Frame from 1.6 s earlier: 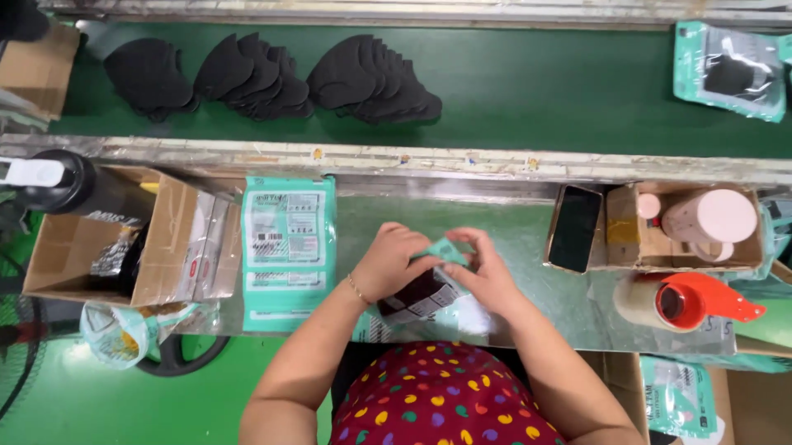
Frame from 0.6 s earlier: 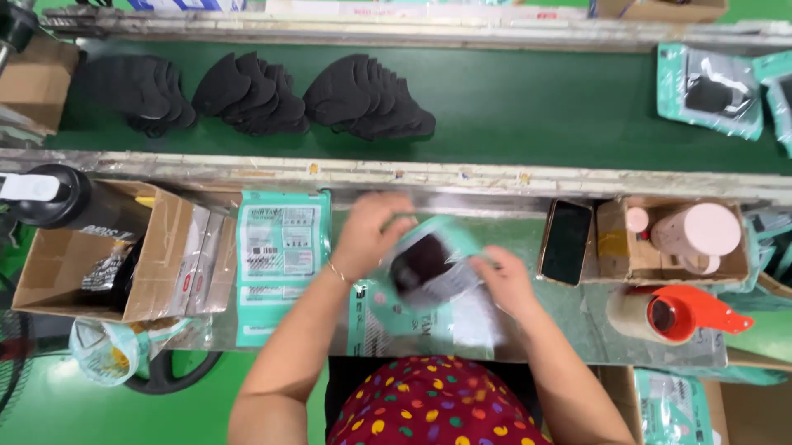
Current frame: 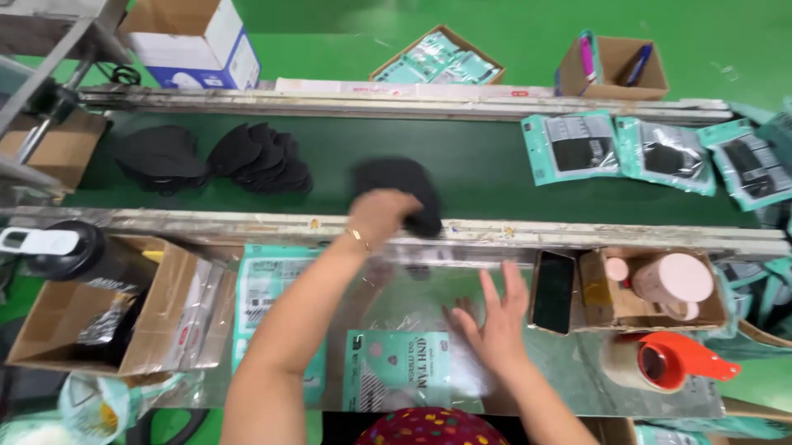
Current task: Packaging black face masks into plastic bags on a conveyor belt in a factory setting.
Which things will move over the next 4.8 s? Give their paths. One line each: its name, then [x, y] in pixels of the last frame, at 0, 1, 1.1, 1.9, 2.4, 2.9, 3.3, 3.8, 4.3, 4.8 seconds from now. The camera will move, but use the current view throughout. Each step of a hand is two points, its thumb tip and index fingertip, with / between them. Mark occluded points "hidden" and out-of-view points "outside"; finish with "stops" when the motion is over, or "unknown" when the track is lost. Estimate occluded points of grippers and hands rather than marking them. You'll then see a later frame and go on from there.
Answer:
stack of black face masks: [398, 194] [433, 323] [422, 331] [439, 293] [422, 300] [386, 321] [391, 349] [465, 242] [505, 197] [505, 197]
teal plastic mask bag: [275, 309] [275, 309] [277, 311] [355, 297] [373, 329] [389, 320] [396, 348] [474, 241] [496, 193] [496, 193]
stack of black face masks: [260, 158] [260, 158] [260, 158] [260, 158] [260, 158] [260, 158] [260, 158] [260, 158] [399, 209] [419, 309]
left hand: [400, 218]/[418, 204] [305, 269]/[304, 263] [275, 259]/[272, 250] [372, 329]/[381, 324] [374, 292]/[371, 290] [379, 288]/[375, 283] [400, 319]/[395, 316] [358, 210]/[342, 187] [394, 240]/[408, 227] [406, 349]/[397, 277]
right hand: [459, 303]/[478, 269] [438, 337]/[430, 318] [432, 342]/[426, 320] [426, 313]/[427, 300] [426, 321]/[421, 311] [416, 335]/[417, 321] [414, 331]/[412, 325] [486, 280]/[477, 275] [439, 302]/[458, 266] [409, 348]/[434, 286]

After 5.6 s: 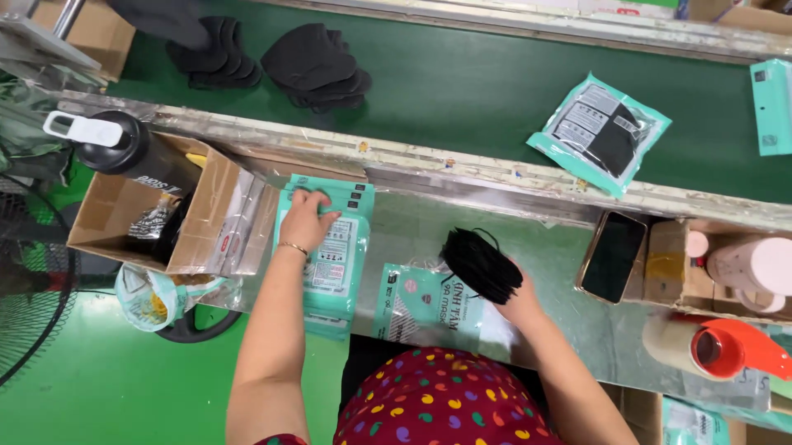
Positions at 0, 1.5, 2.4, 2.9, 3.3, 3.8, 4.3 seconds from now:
stack of black face masks: [483, 265] [487, 258] [428, 300] [432, 303] [482, 234] [639, 88] [639, 88]
teal plastic mask bag: [322, 257] [422, 242] [432, 290] [440, 299] [490, 230] [631, 82] [631, 82]
stack of black face masks: [314, 67] [314, 67] [314, 67] [314, 67] [314, 67] [463, 112] [473, 271]
left hand: [338, 214]/[326, 204] [435, 285]/[446, 282] [446, 251]/[447, 248] [460, 269]/[455, 265] [447, 183]/[442, 167] [463, 137]/[472, 125] [458, 312]/[451, 233]
right hand: [483, 286]/[483, 261] [468, 277]/[465, 274] [450, 301]/[448, 292] [468, 278]/[467, 275] [527, 254]/[521, 256] [518, 270]/[541, 241] [465, 288]/[493, 235]

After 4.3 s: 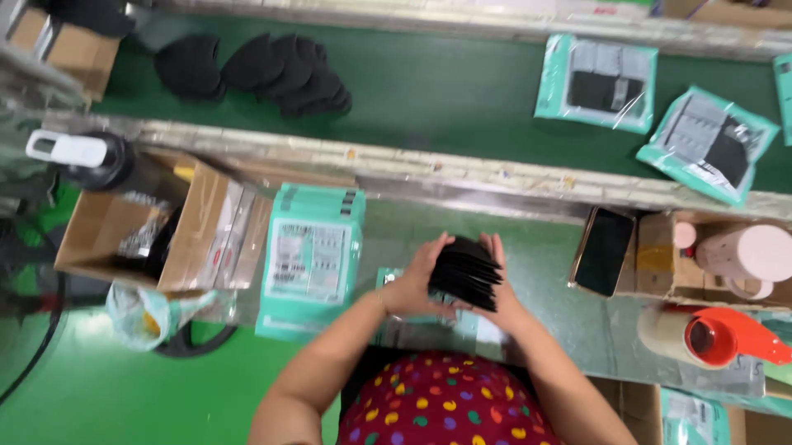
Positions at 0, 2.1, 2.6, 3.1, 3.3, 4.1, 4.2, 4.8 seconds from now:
stack of black face masks: [465, 272] [489, 281] [467, 255] [484, 256] [493, 262] [458, 292] [451, 305] [464, 303]
teal plastic mask bag: [308, 266] [308, 266] [323, 284] [394, 270] [434, 284] [467, 289] [463, 307] [472, 301]
left hand: [452, 314]/[441, 235] [325, 202]/[311, 189] [341, 237]/[338, 234] [429, 289]/[441, 284] [447, 265]/[448, 249] [452, 252]/[446, 246] [461, 267]/[454, 259] [461, 266]/[454, 264]
right hand: [458, 289]/[483, 235] [476, 296]/[485, 275] [465, 287]/[469, 268] [471, 272]/[470, 262] [470, 283]/[469, 269] [476, 291]/[470, 271] [475, 290]/[469, 275] [475, 281]/[482, 280]

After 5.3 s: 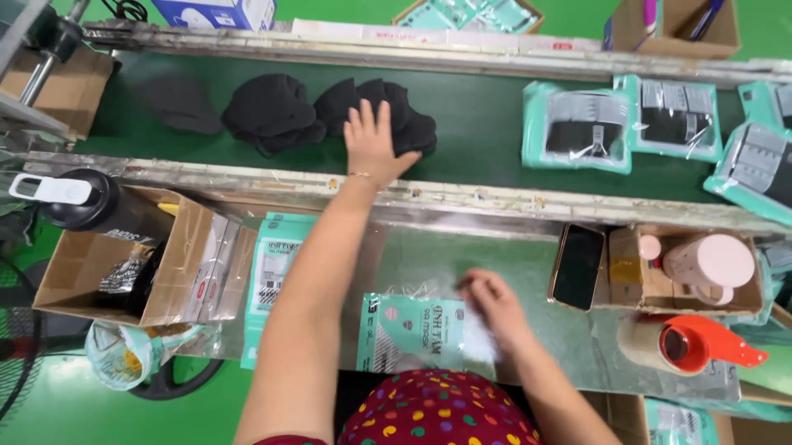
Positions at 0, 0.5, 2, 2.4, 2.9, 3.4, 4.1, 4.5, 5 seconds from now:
stack of black face masks: [377, 117] [476, 297] [437, 286] [441, 275] [444, 260] [390, 335] [396, 332] [393, 335] [398, 304]
teal plastic mask bag: [273, 282] [273, 282] [295, 282] [331, 251] [359, 275] [381, 334] [399, 327] [398, 329] [406, 299]
teal plastic mask bag: hidden hidden hidden [344, 227] [377, 238] stops
left hand: [408, 147]/[382, 103] [436, 295]/[447, 264] [313, 239]/[303, 230] [370, 263]/[376, 252] [396, 258]/[386, 242] [406, 301]/[405, 299] [406, 304]/[406, 294] [403, 304]/[403, 297] [375, 265]/[373, 259]
right hand: [476, 284]/[469, 275] [476, 289]/[470, 255] [444, 308]/[437, 289] [440, 302]/[441, 279] [429, 287]/[425, 265] [396, 347]/[387, 331] [418, 312]/[414, 302] [417, 313]/[417, 307] [450, 291]/[451, 287]

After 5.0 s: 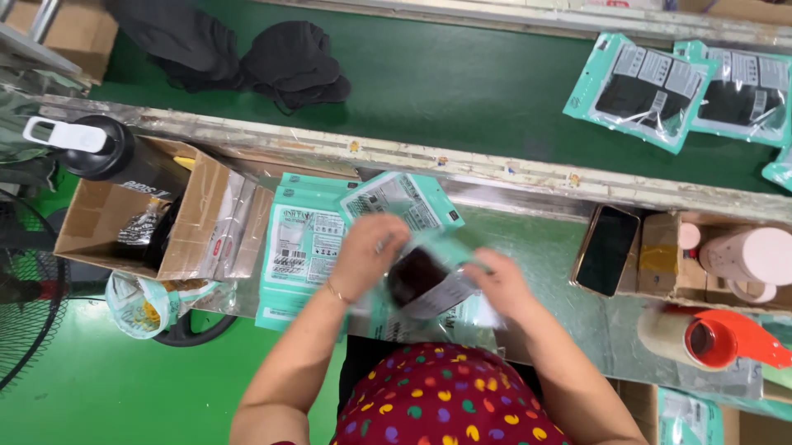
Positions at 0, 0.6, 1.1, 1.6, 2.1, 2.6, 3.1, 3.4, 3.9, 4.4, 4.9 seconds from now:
stack of black face masks: [423, 279] [749, 141] stops
teal plastic mask bag: [432, 276] [737, 134] stops
stack of black face masks: [295, 66] [299, 51] [492, 238] [515, 253] [510, 263] [545, 246] [504, 276] [472, 304] [487, 307] [491, 302] [735, 121]
teal plastic mask bag: [400, 206] [400, 206] [400, 206] [407, 216] [413, 226] [454, 237] [452, 289] [459, 300] [490, 301] [494, 296] [727, 111]
left hand: [400, 236]/[398, 230] [316, 92]/[307, 76] [470, 267]/[470, 208] [439, 202]/[440, 186] [435, 208]/[430, 200] [454, 268]/[467, 264] [459, 243]/[453, 243] [476, 253]/[472, 255] [475, 270]/[470, 263] [461, 264]/[449, 254] [352, 107]/[309, 66]
right hand: [473, 268]/[474, 264] [514, 264]/[511, 255] [486, 273]/[517, 224] [496, 276]/[498, 254] [494, 281]/[506, 267] [505, 260]/[506, 244] [470, 297]/[467, 270] [456, 301]/[453, 289] [476, 276]/[479, 268] [475, 279]/[481, 277] [530, 249]/[533, 235]

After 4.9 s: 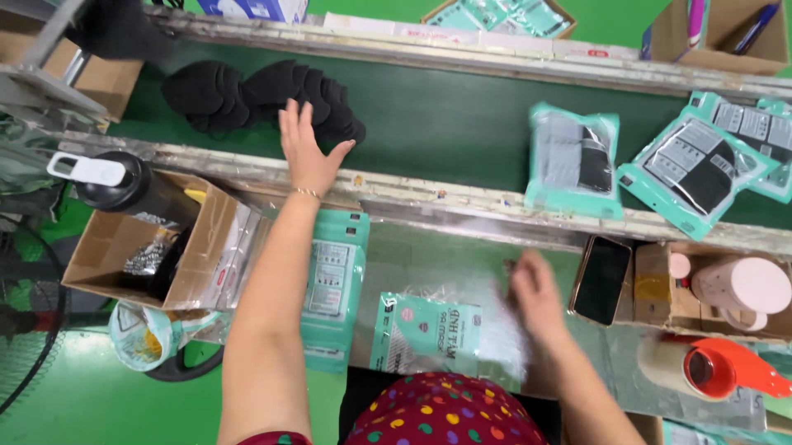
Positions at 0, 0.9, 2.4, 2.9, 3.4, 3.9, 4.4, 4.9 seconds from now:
stack of black face masks: [304, 103] [468, 292] [470, 274] [475, 280] [451, 292] [415, 323] [417, 339] [440, 263]
teal plastic mask bag: [329, 287] [329, 287] [396, 248] [394, 260] [405, 303] [414, 311] [425, 330] [450, 259]
left hand: [349, 143]/[311, 107] [429, 295]/[427, 254] [411, 284]/[415, 277] [423, 301]/[436, 298] [426, 273]/[425, 272] [432, 275]/[433, 275] [438, 299]/[437, 293] [399, 227]/[388, 208]
right hand: [519, 275]/[521, 261] [468, 297]/[462, 267] [461, 291]/[458, 280] [450, 306]/[448, 292] [447, 318]/[440, 302] [439, 317]/[430, 301] [446, 305]/[445, 300] [488, 276]/[487, 275]

